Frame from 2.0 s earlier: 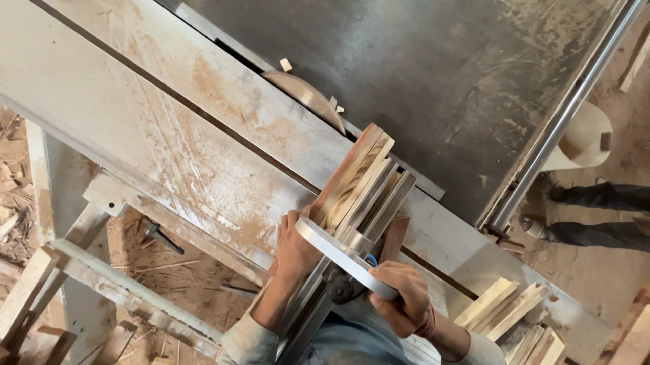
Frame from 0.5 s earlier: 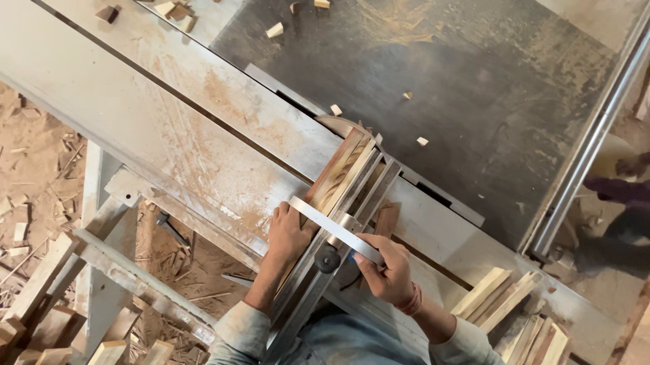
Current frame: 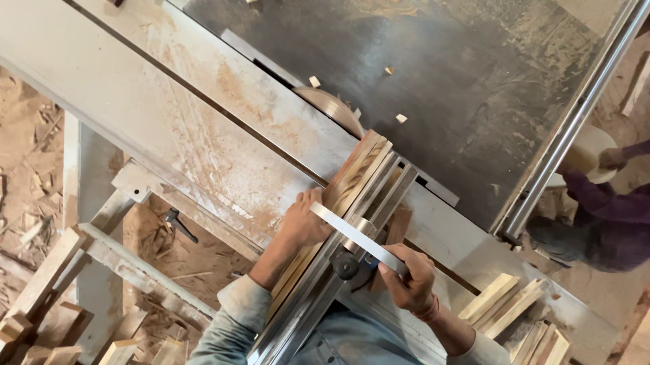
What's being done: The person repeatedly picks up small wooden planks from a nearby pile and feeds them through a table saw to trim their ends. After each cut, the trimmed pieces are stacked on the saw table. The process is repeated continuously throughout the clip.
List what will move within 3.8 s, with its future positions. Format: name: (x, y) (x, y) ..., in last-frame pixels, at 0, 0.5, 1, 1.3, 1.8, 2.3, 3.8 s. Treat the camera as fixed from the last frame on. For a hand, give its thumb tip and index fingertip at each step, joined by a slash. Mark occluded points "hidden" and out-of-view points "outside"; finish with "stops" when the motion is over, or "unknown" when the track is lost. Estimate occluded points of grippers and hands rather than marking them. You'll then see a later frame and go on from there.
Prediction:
bundle of pale wooden planks: (325, 208) (366, 221) (403, 255) outside (507, 277) (463, 136) (447, 143)
curved metal flip stop: (357, 238) (407, 272) (388, 258) stops
sliding saw table with aluminium fence: (279, 157) (326, 176) stops
left hand: (333, 221)/(318, 187) (368, 243)/(353, 209) (383, 316)/(364, 306) outside outside (391, 194)/(397, 185) (392, 221)/(382, 207)
right hand: (384, 261)/(383, 250) (452, 304)/(453, 293) (418, 310)/(417, 272) outside/(452, 357) (514, 192)/(569, 151) (481, 128)/(463, 102) (475, 82)/(494, 53)

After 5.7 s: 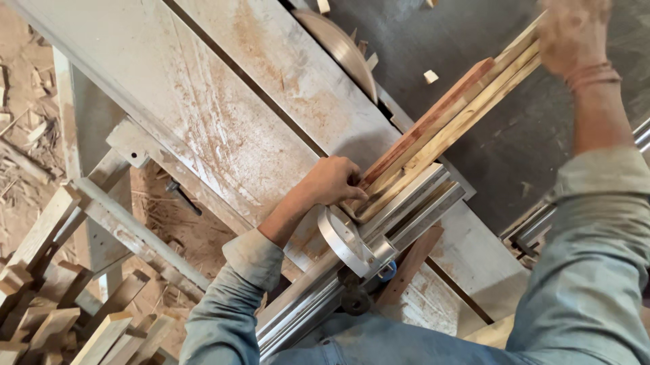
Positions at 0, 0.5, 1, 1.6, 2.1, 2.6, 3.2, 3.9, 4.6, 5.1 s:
bundle of pale wooden planks: (452, 112) (477, 119) (472, 123) (526, 45) (646, 172) (623, 130) stops
sliding saw table with aluminium fence: (295, 132) (292, 132) (298, 132) (299, 135) (296, 133) (294, 130) (302, 148) stops
bunch of short red and pale wood pieces: hidden hidden hidden (398, 179) (396, 180) (391, 180) (391, 212) (623, 284) hidden hidden
short reddish wood piece: hidden hidden hidden (523, 13) (588, 184) (550, 152) (550, 152) (550, 152) (531, 145) (555, 286)
left hand: (364, 199)/(356, 184) (365, 199)/(354, 184) (365, 197)/(354, 183) (367, 198)/(357, 185) (366, 200)/(356, 188) (362, 200)/(353, 185) (362, 207)/(370, 195) (373, 260)/(377, 239) (375, 259)/(378, 231) (363, 272)/(372, 249)
right hand: (541, 28)/(536, 13) (521, 81)/(487, 52) (514, 88)/(483, 60) (526, 65)/(540, 28) (626, 154)/(607, 130) (552, 169)/(556, 149) (405, 215)/(437, 183) outside (495, 105)/(560, 66) (587, 251)/(592, 240)

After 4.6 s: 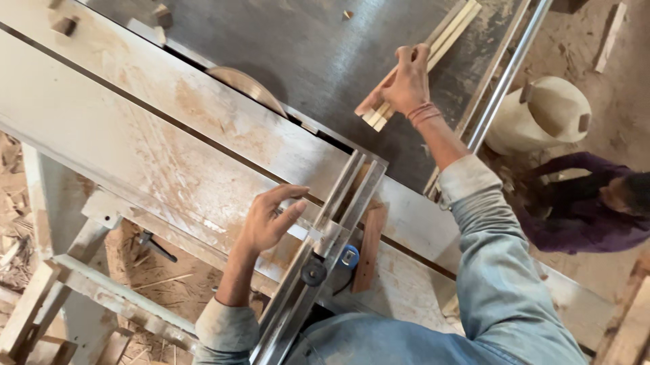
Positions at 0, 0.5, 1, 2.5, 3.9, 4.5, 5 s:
bundle of pale wooden planks: (432, 56) (432, 56) (432, 56) (342, 131) (343, 135) (392, 101) (441, 232)
sliding saw table with aluminium fence: (254, 167) (254, 167) (254, 167) (254, 167) (247, 157) stops
short reddish wood piece: (379, 92) (456, 193) (448, 301) stops
left hand: (303, 204)/(306, 190) (297, 217)/(304, 203) (291, 204)/(298, 190) (312, 189)/(303, 187) (316, 193)/(305, 189) (318, 194)/(305, 193) (315, 196)/(302, 195)
right hand: (372, 89)/(395, 50) (482, 171)/(483, 164) (443, 88)/(464, 82) (370, 72)/(379, 65) (387, 91)/(369, 72) (416, 100)/(409, 73) (465, 207)/(450, 198)

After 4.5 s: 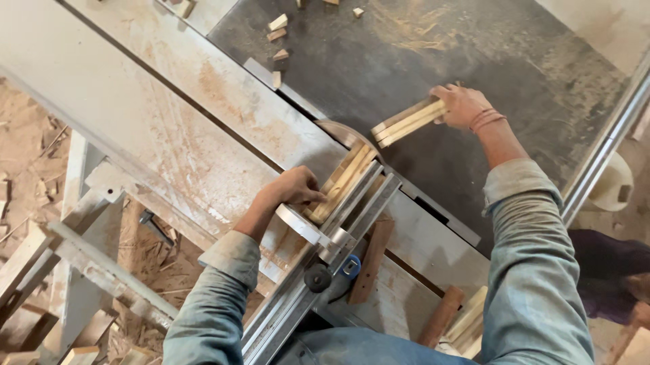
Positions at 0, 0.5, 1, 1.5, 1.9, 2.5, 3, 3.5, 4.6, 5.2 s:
bundle of pale wooden planks: (411, 120) (442, 257) (450, 295) stops
sliding saw table with aluminium fence: (259, 152) (256, 155) (240, 150) stops
bunch of short pale wood pieces: (340, 182) (339, 184) (336, 183) (335, 198) (544, 212) hidden hidden hidden hidden hidden
left hand: (324, 200)/(311, 197) (321, 203)/(307, 199) (319, 201)/(318, 181) (308, 193)/(321, 187) (265, 276)/(264, 247) (232, 356)/(220, 341) outside outside outside outside
right hand: (435, 122)/(432, 94) (468, 235)/(454, 224) (406, 170)/(403, 163) (330, 176)/(353, 156) (569, 191)/(602, 189) unknown

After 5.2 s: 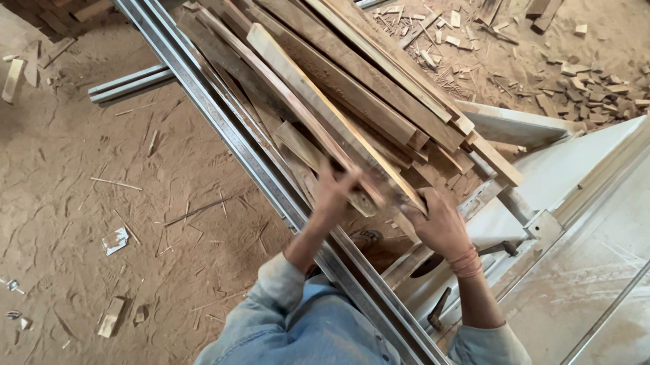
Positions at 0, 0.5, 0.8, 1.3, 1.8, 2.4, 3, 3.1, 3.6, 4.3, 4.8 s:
bundle of long brown and yellow planks: (325, 117) (314, 133) (306, 148) (290, 149) (315, 160) (296, 167) (362, 172) (394, 165) (544, 341) (427, 190) (373, 200)
left hand: (357, 170)/(328, 154) (387, 222)/(367, 206) (357, 179)/(349, 174) (341, 199)/(333, 184) (359, 206)/(343, 188) (309, 192)/(313, 176) (412, 249)/(458, 230) (464, 302)/(497, 291) outside outside/(566, 332) outside/(484, 316)
right hand: (403, 205)/(416, 193) (391, 246)/(405, 198) (368, 248)/(388, 214) (380, 168)/(385, 160) (390, 223)/(395, 223) (364, 280)/(391, 232) (439, 325)/(485, 315) (457, 318)/(503, 323) (474, 332)/(498, 331) (470, 357)/outside (483, 357)/outside

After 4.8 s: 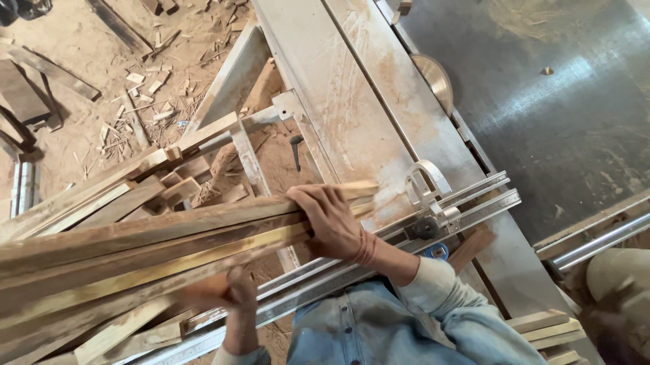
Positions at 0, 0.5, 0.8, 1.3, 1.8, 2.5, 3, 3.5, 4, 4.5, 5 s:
curved metal flip stop: (429, 185) (429, 185) (429, 185) (451, 211) (451, 227) (473, 208) (488, 196) (471, 214) (480, 204) (484, 174) (444, 176)
bundle of long brown and yellow planks: (193, 253) (247, 244) (254, 221) (336, 193) (378, 195) (394, 193) (385, 191) (375, 201) (388, 195) (387, 188) (239, 245)
left hand: (220, 322)/(179, 268) (244, 245)/(238, 223) (267, 226)/(251, 203) (345, 203)/(340, 170) (392, 207)/(388, 182) (396, 198)/(393, 173) (397, 201)/(393, 176) (391, 204)/(391, 179) (406, 199)/(400, 182) (394, 193)/(387, 167) (287, 236)/(268, 215)
right hand: (294, 230)/(291, 189) (318, 223)/(301, 205) (351, 195)/(343, 158) (466, 245)/(480, 224) (473, 261)/(483, 240) unknown

